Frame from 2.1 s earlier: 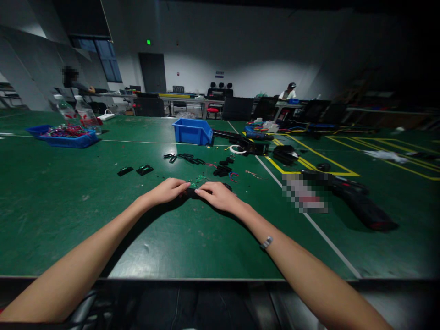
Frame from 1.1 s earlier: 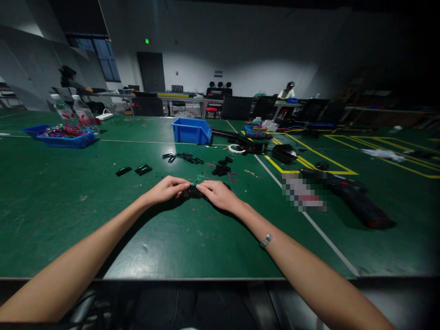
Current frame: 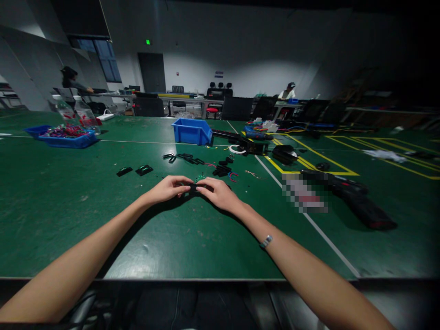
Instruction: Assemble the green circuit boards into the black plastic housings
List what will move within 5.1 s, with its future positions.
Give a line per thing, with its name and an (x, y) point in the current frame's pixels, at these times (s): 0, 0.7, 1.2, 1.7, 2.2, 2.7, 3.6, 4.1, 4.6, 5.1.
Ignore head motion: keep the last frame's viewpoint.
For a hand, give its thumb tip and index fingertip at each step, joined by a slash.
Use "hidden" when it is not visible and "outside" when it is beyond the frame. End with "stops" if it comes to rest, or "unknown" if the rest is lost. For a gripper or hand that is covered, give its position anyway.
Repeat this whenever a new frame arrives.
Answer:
black plastic housing with green board: (193, 187) (193, 186) (189, 185) (141, 150) (126, 158) (131, 163) (134, 164) stops
left hand: (191, 189)/(194, 185) (190, 187)/(192, 185) (189, 185)/(188, 186) (146, 154)/(145, 156) (129, 163)/(131, 161) (131, 166)/(133, 165) (137, 167)/(137, 160) (134, 161)/(135, 163) unknown
right hand: (198, 189)/(194, 187) (198, 191)/(195, 186) (197, 191)/(193, 185) (198, 192)/(193, 187) (198, 192)/(193, 188) (198, 192)/(193, 188) (198, 193)/(192, 190) (200, 188)/(195, 187) (210, 172)/(214, 185) (198, 185)/(196, 183)

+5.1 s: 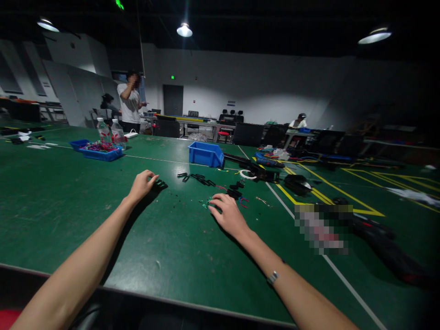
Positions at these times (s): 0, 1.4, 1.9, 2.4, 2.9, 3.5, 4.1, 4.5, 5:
left hand: (158, 176)/(156, 179) (195, 199)/(198, 196) (203, 209)/(207, 205) (203, 207)/(204, 207) (198, 202)/(198, 202) (193, 201)/(191, 202) (194, 199)/(196, 198) (205, 202)/(203, 210) (206, 204)/(203, 209)

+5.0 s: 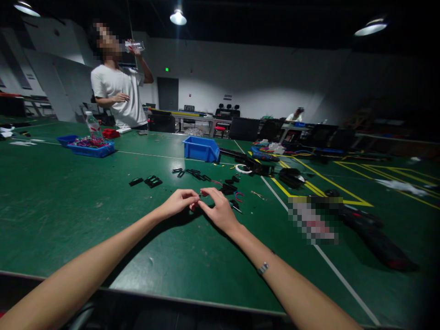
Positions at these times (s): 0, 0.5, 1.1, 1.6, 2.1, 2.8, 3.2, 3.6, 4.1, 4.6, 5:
right hand: (200, 202)/(200, 193) (203, 198)/(201, 204) (202, 201)/(201, 207) (204, 198)/(203, 206) (202, 201)/(201, 208) stops

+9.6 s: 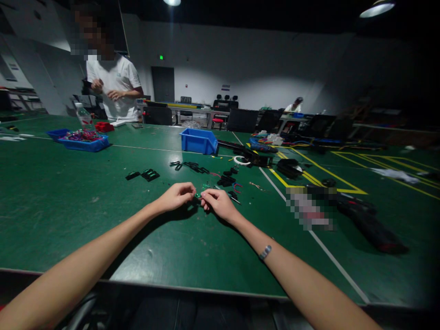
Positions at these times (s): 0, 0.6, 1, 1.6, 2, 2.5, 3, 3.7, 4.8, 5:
right hand: (201, 194)/(201, 202) (201, 193)/(202, 202) (202, 192)/(202, 202) (201, 194)/(200, 198) (201, 197)/(198, 199) (202, 198)/(200, 199) (203, 198)/(202, 200) (203, 195)/(198, 191) stops

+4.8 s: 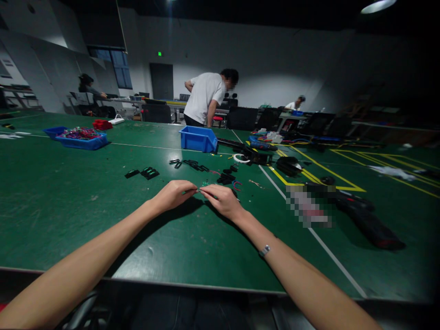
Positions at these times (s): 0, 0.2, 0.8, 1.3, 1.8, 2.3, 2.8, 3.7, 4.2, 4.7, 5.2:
small green circuit board: (199, 190) (198, 189) (197, 189) (196, 191) (196, 189) (195, 188) (198, 192) (200, 193) (202, 193) (204, 199) (203, 203)
black plastic housing: hidden hidden (229, 180) (232, 190) (209, 188) (201, 203) (201, 206) (201, 206) (201, 206) (200, 196) (199, 203)
left hand: (197, 193)/(198, 192) (196, 192)/(198, 191) (195, 192)/(196, 191) (195, 194)/(197, 193) (195, 192)/(195, 190) (195, 190)/(195, 190) (197, 194)/(197, 197) (198, 196)/(201, 195) (195, 182)/(195, 185) (200, 196)/(200, 195) (199, 207)/(203, 203)
right hand: (204, 195)/(198, 192) (204, 194)/(198, 190) (229, 179)/(229, 181) (230, 189)/(235, 195) (212, 188)/(211, 190) (199, 208)/(196, 206) (203, 198)/(200, 197) (204, 196)/(201, 195) (203, 194)/(202, 193) (204, 201)/(203, 201) (208, 204)/(204, 203)

